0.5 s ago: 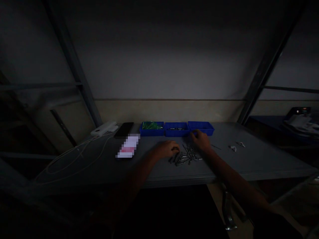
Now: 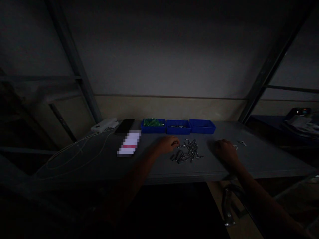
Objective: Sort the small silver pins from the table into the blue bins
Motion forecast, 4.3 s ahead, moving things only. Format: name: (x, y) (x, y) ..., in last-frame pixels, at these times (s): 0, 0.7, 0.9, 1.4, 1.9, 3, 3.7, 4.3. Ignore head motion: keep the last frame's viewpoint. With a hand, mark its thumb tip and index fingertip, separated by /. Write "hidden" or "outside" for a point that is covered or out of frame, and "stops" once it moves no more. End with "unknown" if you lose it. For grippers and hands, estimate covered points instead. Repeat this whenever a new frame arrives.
thin silver pin: (216, 144) (205, 132) (204, 129) (206, 128) (205, 128) (205, 128) (207, 128) hidden
right hand: (216, 147)/(216, 145) (206, 133)/(204, 131) (205, 125)/(205, 123) (206, 128)/(205, 126) (205, 128)/(204, 127) (204, 126)/(205, 127) (207, 125)/(209, 128) (183, 143)/(183, 141)

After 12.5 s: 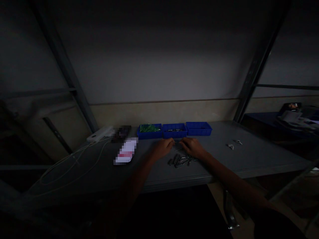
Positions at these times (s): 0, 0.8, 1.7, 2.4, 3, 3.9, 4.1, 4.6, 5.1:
thin silver pin: (177, 141) (203, 129) hidden hidden hidden hidden hidden hidden hidden
left hand: (174, 142)/(175, 146) (176, 149)/(176, 150) (171, 143)/(173, 145) (172, 143)/(174, 145) (172, 144)/(175, 146) (171, 139)/(172, 141) (171, 139)/(172, 140) (169, 137)/(168, 143) (172, 139)/(171, 144)
right hand: (180, 143)/(181, 145) (201, 126)/(202, 127) (178, 144)/(177, 142) (177, 142)/(177, 143) (179, 143)/(177, 144) (177, 140)/(176, 140) (177, 139)/(176, 141) (185, 131)/(184, 134) (182, 131)/(180, 138)

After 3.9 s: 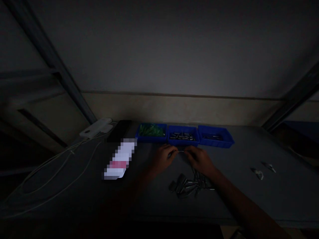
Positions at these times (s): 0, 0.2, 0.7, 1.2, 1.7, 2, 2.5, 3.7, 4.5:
left hand: (177, 152)/(179, 153) (177, 151)/(179, 152) (176, 149)/(174, 156) (178, 152)/(177, 157) (176, 149)/(176, 153) (172, 145)/(172, 150) (178, 147)/(176, 151) (179, 148)/(180, 148) (179, 148)/(180, 148)
right hand: (185, 154)/(183, 153) (186, 153)/(183, 154) (198, 144)/(195, 145) (194, 144)/(190, 150) (184, 153)/(183, 152) (181, 149)/(178, 147) (185, 147)/(183, 148) (186, 149)/(186, 151) (187, 150)/(186, 149)

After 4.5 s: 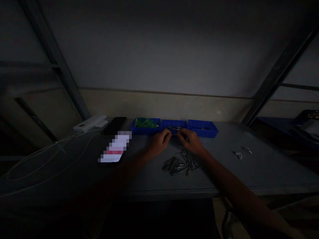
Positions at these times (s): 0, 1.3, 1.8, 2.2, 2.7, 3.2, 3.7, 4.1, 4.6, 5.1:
right hand: (178, 135)/(177, 136) (184, 135)/(183, 133) (180, 138)/(179, 138) stops

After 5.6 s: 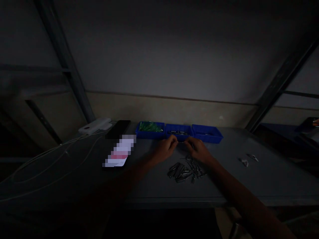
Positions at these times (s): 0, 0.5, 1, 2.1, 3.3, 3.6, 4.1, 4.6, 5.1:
thin silver pin: (181, 143) (183, 141) (210, 135) hidden hidden hidden hidden hidden hidden
thin silver pin: hidden hidden (184, 150) (180, 146) stops
right hand: (185, 143)/(184, 145) (187, 140)/(187, 144) (211, 131)/(213, 133) (181, 147)/(182, 148) (182, 145)/(182, 146) stops

